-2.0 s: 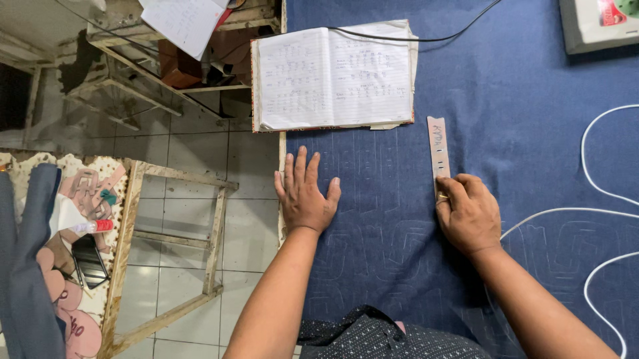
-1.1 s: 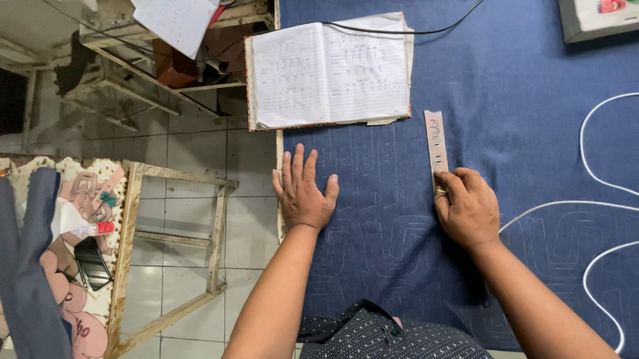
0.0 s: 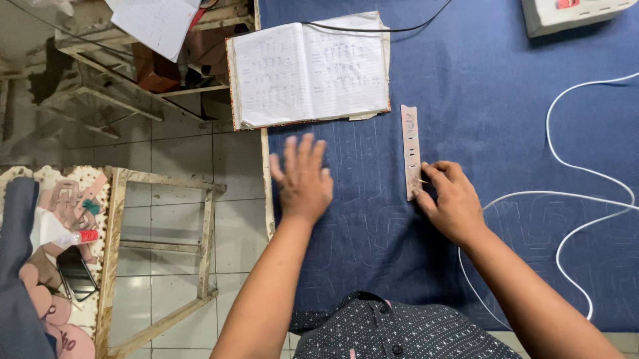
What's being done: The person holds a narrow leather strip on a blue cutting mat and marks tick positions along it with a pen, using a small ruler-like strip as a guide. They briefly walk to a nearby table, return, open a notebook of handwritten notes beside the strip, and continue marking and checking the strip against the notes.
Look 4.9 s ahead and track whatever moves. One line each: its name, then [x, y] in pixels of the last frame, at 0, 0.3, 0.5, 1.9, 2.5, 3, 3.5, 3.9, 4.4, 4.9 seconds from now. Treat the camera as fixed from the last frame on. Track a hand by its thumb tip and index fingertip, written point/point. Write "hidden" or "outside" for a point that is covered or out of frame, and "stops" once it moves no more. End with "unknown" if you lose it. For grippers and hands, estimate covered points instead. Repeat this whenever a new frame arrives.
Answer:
pink slotted template strip: [410, 152] [410, 148] [429, 134] [389, 143] stops
thin gold marking pen: [423, 182] [408, 183] [430, 172] hidden hidden hidden [400, 116] stops
left hand: [329, 172]/[320, 143] [361, 146]/[353, 115] [365, 144]/[359, 111] [384, 173]/[384, 144] [384, 174]/[385, 146] [388, 179]/[386, 140] [384, 172]/[385, 140] [384, 172]/[386, 140] [386, 173]/[390, 144] [392, 181]/[391, 145]
right hand: [417, 191]/[425, 163] [403, 186]/[419, 156] [426, 171]/[448, 148] [399, 188]/[401, 155] [400, 189]/[399, 157] [405, 159]/[406, 141] [399, 137]/[391, 99] stops

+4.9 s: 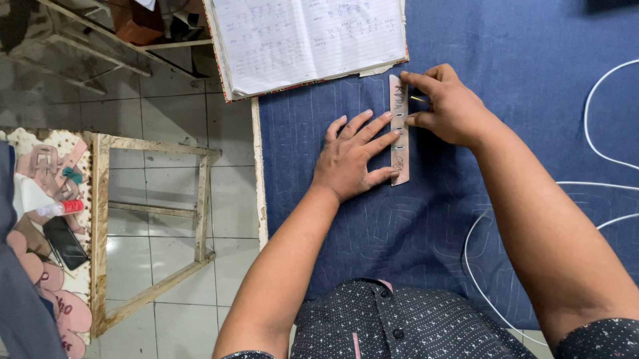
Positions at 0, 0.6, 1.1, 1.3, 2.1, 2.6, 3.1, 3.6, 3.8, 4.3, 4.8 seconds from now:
thin gold marking pen: [416, 99] hidden hidden hidden [409, 107] [417, 184] [406, 191] [410, 139] [422, 147] [422, 138] [417, 131]
left hand: [398, 175]/[400, 133] [413, 171]/[395, 137] [402, 180]/[401, 157] [401, 168]/[405, 149] [391, 159]/[395, 132] [394, 170]/[398, 133] [393, 159]/[398, 135] [387, 150]/[393, 130] [394, 160]/[393, 132] [396, 160]/[390, 141] [395, 157]/[391, 140]
right hand: [409, 122]/[405, 74] [399, 123]/[399, 116] [392, 128]/[393, 127] [390, 77]/[394, 74] [412, 105]/[414, 106] [422, 190]/[420, 182] [401, 197]/[400, 187] [403, 141]/[404, 136] [416, 147]/[417, 143] [414, 138]/[415, 135] [411, 131]/[412, 128]

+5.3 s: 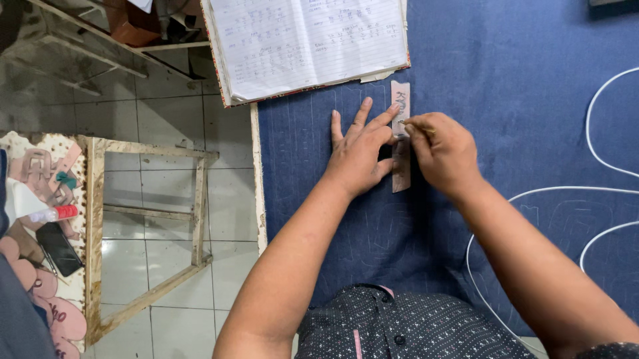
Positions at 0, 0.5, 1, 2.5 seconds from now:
pink slotted template strip: [400, 137] [424, 137] [430, 137] [426, 128]
thin gold marking pen: [416, 126] [451, 172] [450, 174] hidden
left hand: [397, 165]/[392, 148] [415, 172]/[419, 131] [421, 173]/[427, 134] [442, 173]/[421, 168]
right hand: [414, 123]/[413, 120] [442, 185]/[444, 158] [437, 194]/[442, 158] [423, 137]/[426, 131]

